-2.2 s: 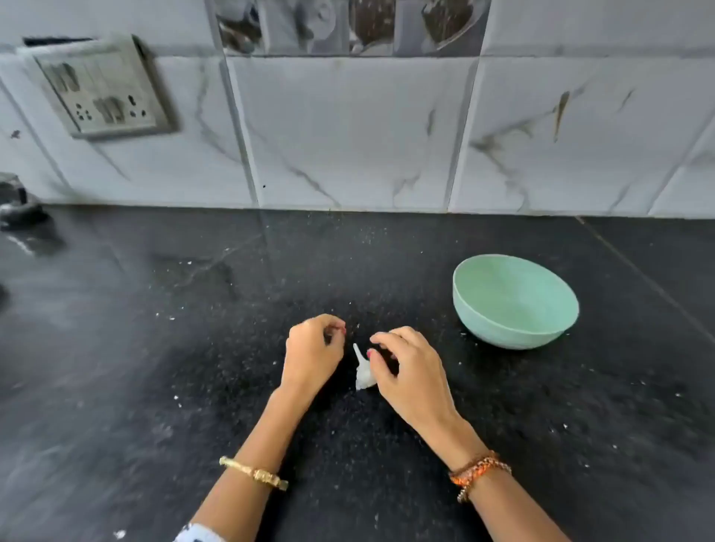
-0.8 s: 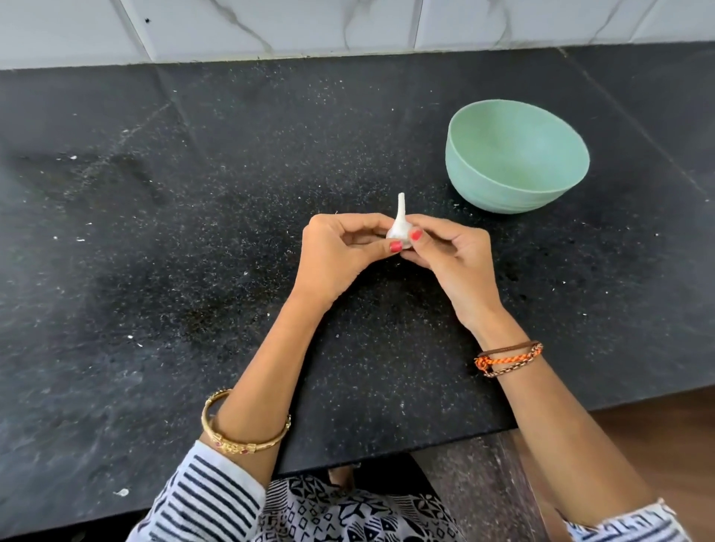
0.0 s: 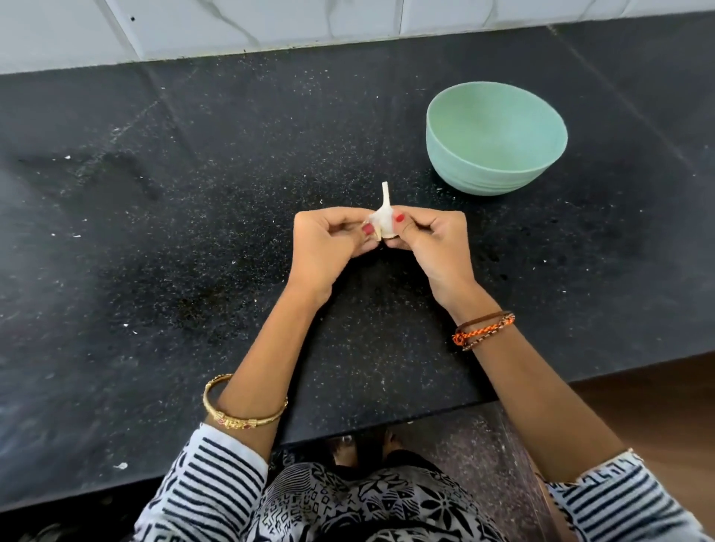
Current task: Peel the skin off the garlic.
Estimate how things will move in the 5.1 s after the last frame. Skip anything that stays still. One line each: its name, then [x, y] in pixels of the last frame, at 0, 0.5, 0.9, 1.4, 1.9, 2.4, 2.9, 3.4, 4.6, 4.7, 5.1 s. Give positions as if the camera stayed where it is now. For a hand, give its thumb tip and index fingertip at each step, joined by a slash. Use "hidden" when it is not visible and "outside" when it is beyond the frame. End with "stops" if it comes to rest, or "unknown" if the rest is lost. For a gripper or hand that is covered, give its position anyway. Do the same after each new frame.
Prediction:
left hand: [369, 229]/[379, 208] [377, 226]/[383, 205] [384, 228]/[386, 221] [384, 232]/[386, 213] [378, 221]/[382, 215] [377, 232]/[379, 221] [377, 231]/[387, 226] [392, 233]/[392, 212] [390, 232]/[391, 216] [394, 231]/[392, 212] [381, 227]/[385, 210]
right hand: [392, 217]/[384, 205] [396, 212]/[390, 193] [394, 211]/[388, 194] [395, 216]/[391, 197] [393, 210]/[394, 211] [378, 231]/[380, 203] [385, 232]/[387, 201] [388, 224]/[380, 216] [385, 219]/[377, 219] [388, 220]/[382, 214] [387, 224]/[378, 218]

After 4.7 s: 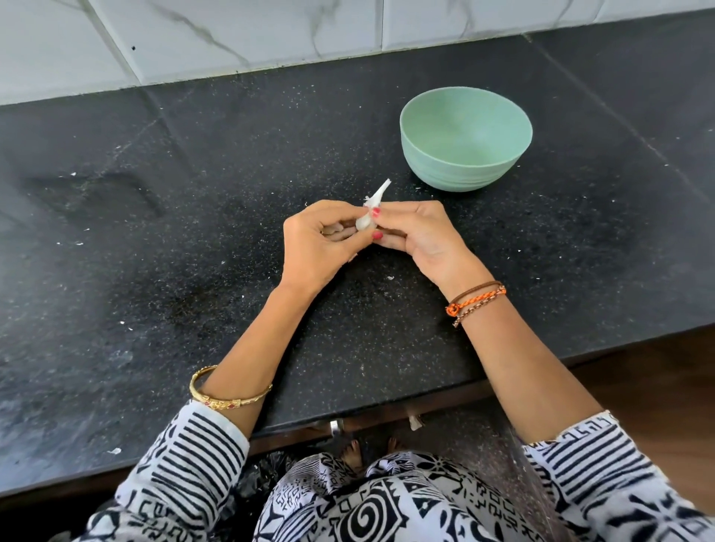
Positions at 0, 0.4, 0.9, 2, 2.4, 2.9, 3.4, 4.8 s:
left hand: [372, 227]/[369, 209] [361, 224]/[364, 208] [345, 206]/[355, 205] [365, 218]/[363, 204] [360, 215]/[361, 202] [347, 198]/[361, 212] [351, 204]/[363, 209] [362, 214]/[358, 204]
right hand: [366, 216]/[360, 211] [367, 222]/[358, 216] [371, 207]/[360, 195] [369, 206]/[361, 193] [364, 203]/[359, 208] [370, 193]/[366, 197] [371, 196]/[358, 187] [363, 196]/[360, 194]

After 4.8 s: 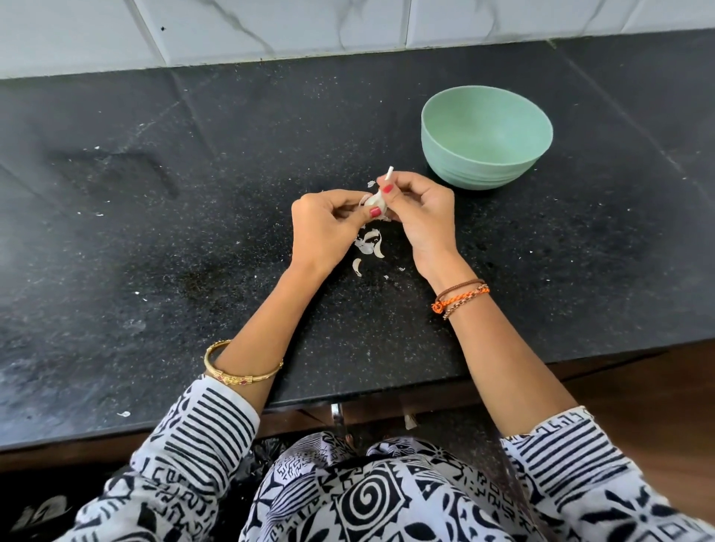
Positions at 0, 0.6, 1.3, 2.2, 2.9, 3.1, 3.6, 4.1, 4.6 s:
white garlic bulb: [378, 202] [367, 194] [374, 195] [393, 199] [379, 196] [376, 192] [375, 203] [368, 195] [373, 196]
left hand: [378, 204]/[374, 194] [357, 189]/[366, 182] [346, 189]/[364, 181] [349, 192]/[351, 187] [345, 211]/[355, 200] [367, 201]/[372, 188] [372, 199]/[377, 186] [350, 188]/[362, 187] [377, 202]/[384, 182]
right hand: [380, 186]/[377, 184] [375, 182]/[368, 168] [385, 189]/[382, 170] [395, 181]/[383, 171] [388, 186]/[379, 172] [388, 185]/[381, 170] [379, 189]/[370, 187] [379, 184]/[372, 184] [381, 185]/[376, 176]

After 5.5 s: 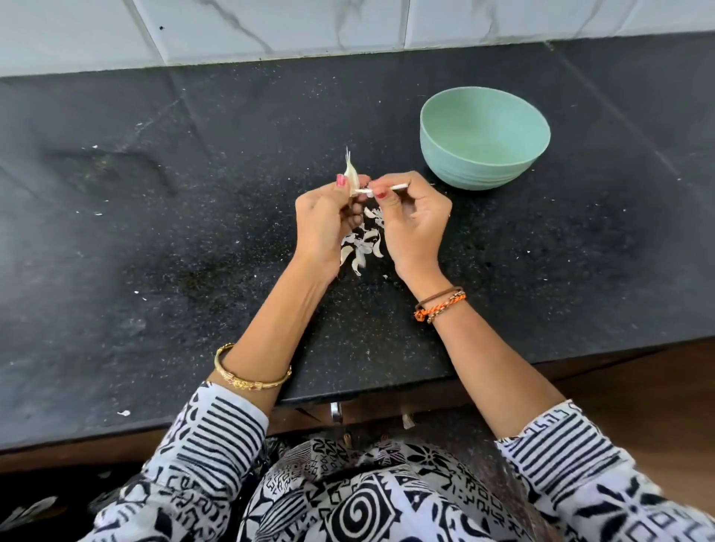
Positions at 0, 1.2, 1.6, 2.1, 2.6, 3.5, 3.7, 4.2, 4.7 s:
white garlic bulb: [353, 184] [357, 187] [364, 194] [358, 190] [358, 190] [364, 197] [367, 194] [361, 202] [365, 200]
left hand: [347, 180]/[370, 184] [352, 184]/[359, 178] [367, 196]/[359, 189] [353, 192]/[353, 177] [357, 192]/[358, 185] [356, 193]/[359, 196] [371, 202]/[373, 198] [366, 207]/[364, 205] [375, 207]/[369, 207]
right hand: [375, 184]/[371, 182] [359, 196]/[361, 178] [373, 189]/[357, 197] [385, 188]/[381, 169] [364, 191]/[360, 185] [373, 192]/[369, 177] [375, 191]/[370, 173] [368, 201]/[363, 204] [369, 197]/[370, 200]

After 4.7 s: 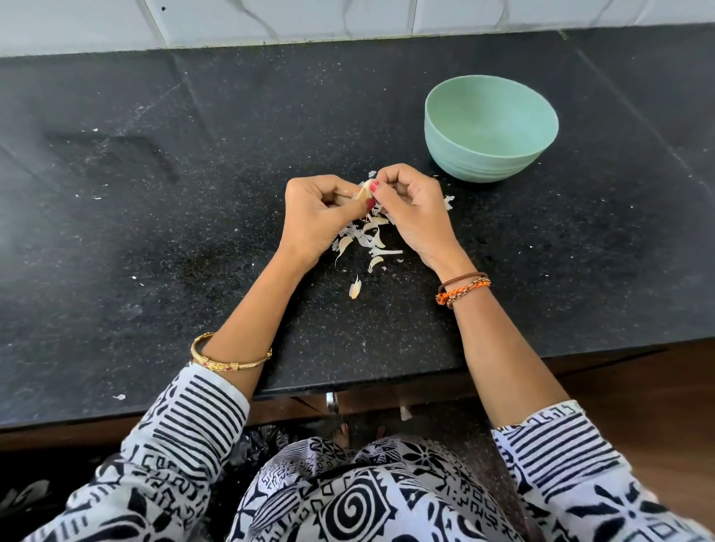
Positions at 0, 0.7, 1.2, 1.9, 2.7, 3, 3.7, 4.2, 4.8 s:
white garlic bulb: [365, 190] [366, 186] [373, 191] [362, 181] [343, 175] [347, 195] [339, 176] [360, 186] [365, 197]
left hand: [376, 197]/[369, 197] [365, 192]/[366, 192] [372, 193]/[371, 197] [351, 176]/[350, 209] [341, 175]/[355, 169] [359, 194]/[350, 196] [337, 176]/[338, 171] [361, 189]/[366, 182] [355, 193]/[364, 185]
right hand: [370, 187]/[370, 190] [375, 189]/[367, 179] [376, 194]/[369, 189] [385, 192]/[373, 183] [378, 182]/[382, 184] [370, 191]/[380, 193] [392, 183]/[386, 180] [359, 207]/[361, 177] [370, 203]/[368, 193]

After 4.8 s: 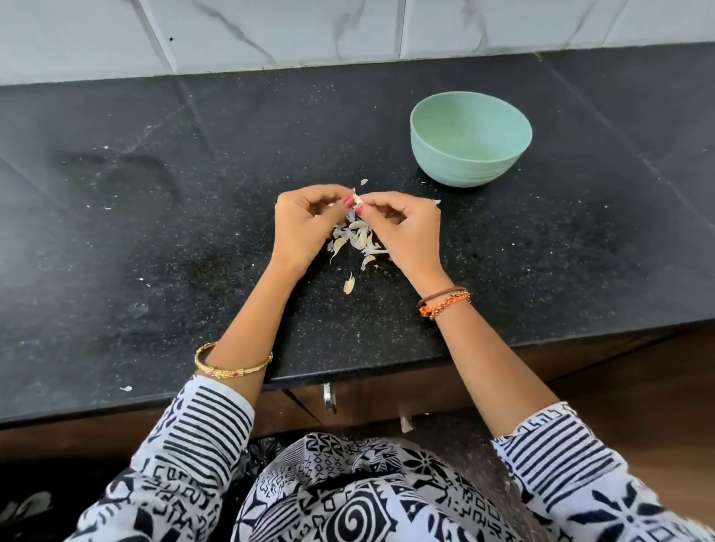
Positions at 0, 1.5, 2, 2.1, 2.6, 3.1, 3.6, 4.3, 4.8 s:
white garlic bulb: [356, 200] [369, 174] [361, 187] [360, 188] [362, 195] [361, 195] [362, 187] [387, 174] [365, 196]
left hand: [347, 197]/[356, 188] [334, 177]/[328, 208] [356, 178]/[354, 179] [354, 180]/[353, 182] [358, 191]/[354, 202] [355, 190]/[353, 198] [356, 181]/[363, 195] [356, 192]/[339, 219] [355, 189]/[358, 191]
right hand: [362, 205]/[359, 197] [372, 182]/[370, 170] [361, 193]/[359, 178] [363, 194]/[360, 177] [364, 195]/[360, 187] [371, 194]/[367, 193] [375, 187]/[368, 183] [391, 182]/[392, 174] [372, 194]/[366, 186]

